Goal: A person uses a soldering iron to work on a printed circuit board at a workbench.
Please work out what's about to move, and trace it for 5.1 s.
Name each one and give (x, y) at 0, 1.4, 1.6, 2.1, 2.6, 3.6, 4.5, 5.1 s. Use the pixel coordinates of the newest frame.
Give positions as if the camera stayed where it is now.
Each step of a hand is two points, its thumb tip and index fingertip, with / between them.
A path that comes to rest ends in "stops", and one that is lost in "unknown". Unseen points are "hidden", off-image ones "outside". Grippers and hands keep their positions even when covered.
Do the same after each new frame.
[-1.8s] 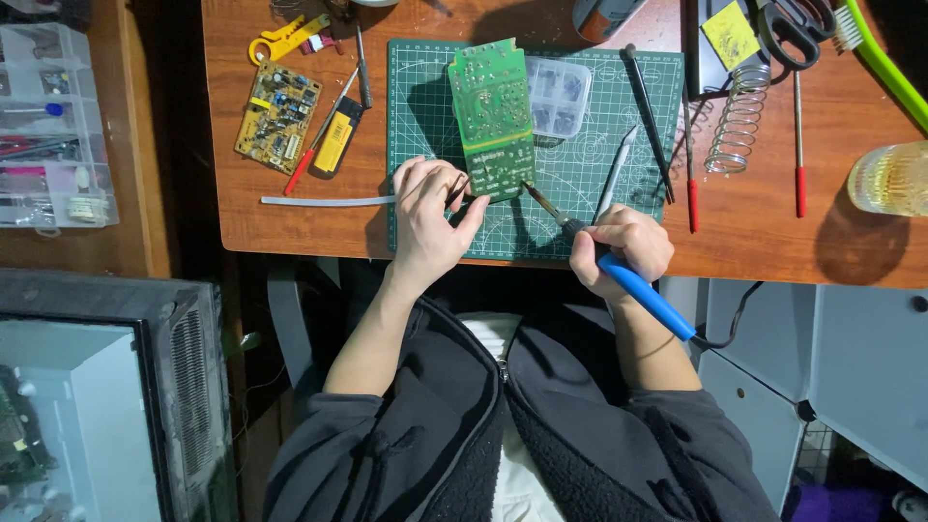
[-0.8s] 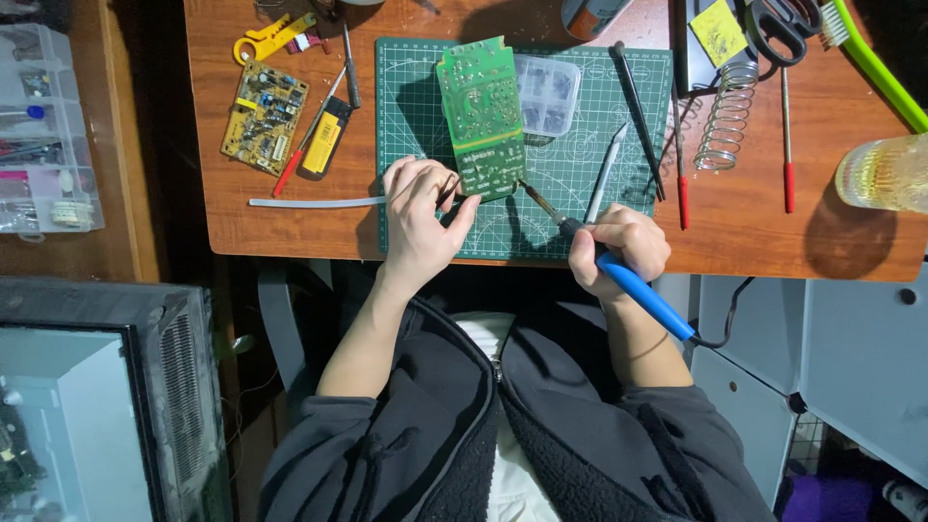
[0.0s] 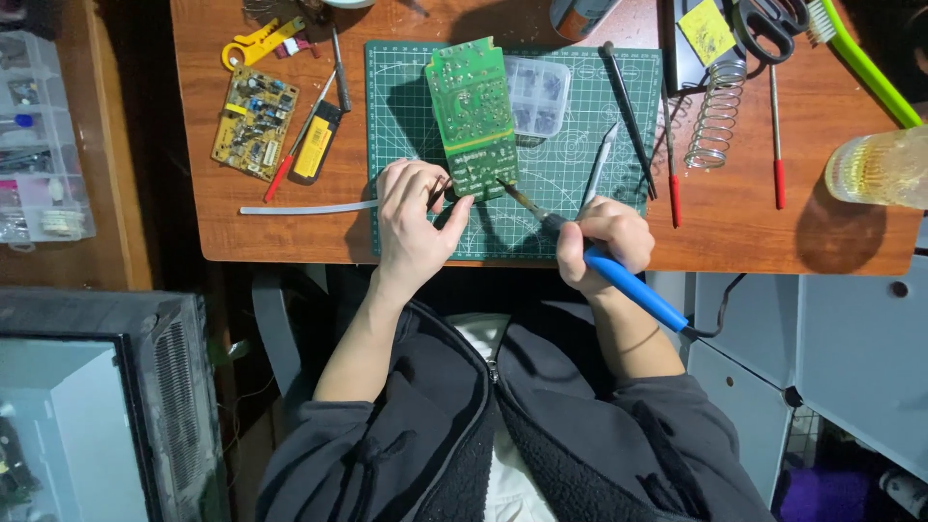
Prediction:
blue-handled soldering iron: (594, 255) (579, 242) (590, 242) (573, 249) (578, 254) (567, 258) stops
left hand: (468, 194)/(439, 214) (466, 193)/(436, 213) (462, 191)/(436, 214) (456, 191)/(444, 190) (447, 189)/(440, 201) (452, 194)/(452, 188) stops
right hand: (564, 218)/(571, 237) (555, 205)/(562, 218) (565, 208)/(571, 219) (543, 217)/(552, 228) (549, 221)/(556, 231) (532, 232)/(541, 242) stops

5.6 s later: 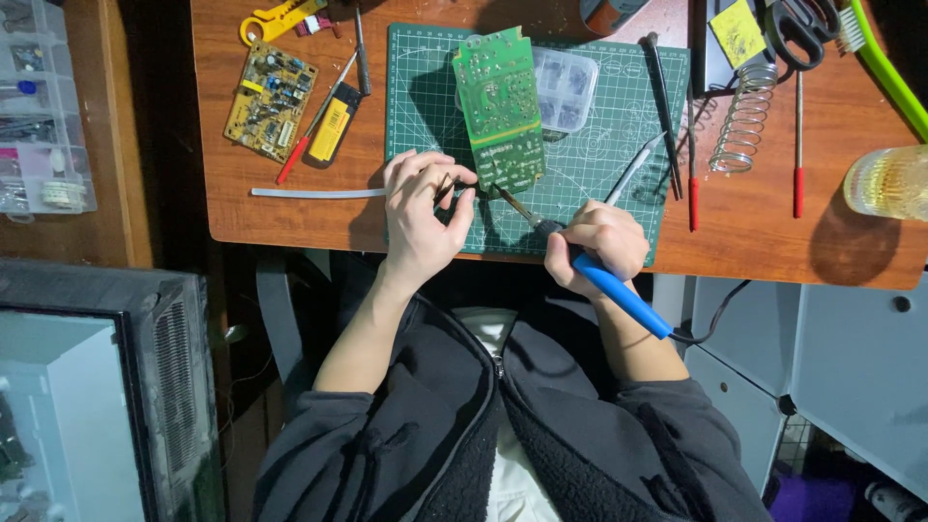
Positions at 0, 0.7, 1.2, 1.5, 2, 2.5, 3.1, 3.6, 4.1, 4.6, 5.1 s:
blue-handled soldering iron: (581, 261) (579, 262) (581, 264) (585, 264) (582, 260) (581, 261) (578, 259) (590, 260) (604, 271) stops
left hand: (470, 188)/(471, 180) (470, 188)/(471, 182) (468, 187)/(471, 183) (469, 187)/(467, 189) (468, 188)/(471, 184) (467, 187)/(472, 184) (468, 187)/(473, 183) (473, 167)/(463, 168) (493, 169)/(471, 177) (493, 173)/(451, 200) (494, 169)/(472, 179)
right hand: (551, 230)/(559, 241) (548, 234)/(557, 243) (548, 237)/(557, 246) (554, 235)/(560, 246) (548, 231)/(557, 243) (548, 232)/(557, 243) (545, 229)/(554, 240) (560, 229)/(568, 242) (581, 239)/(583, 251) stops

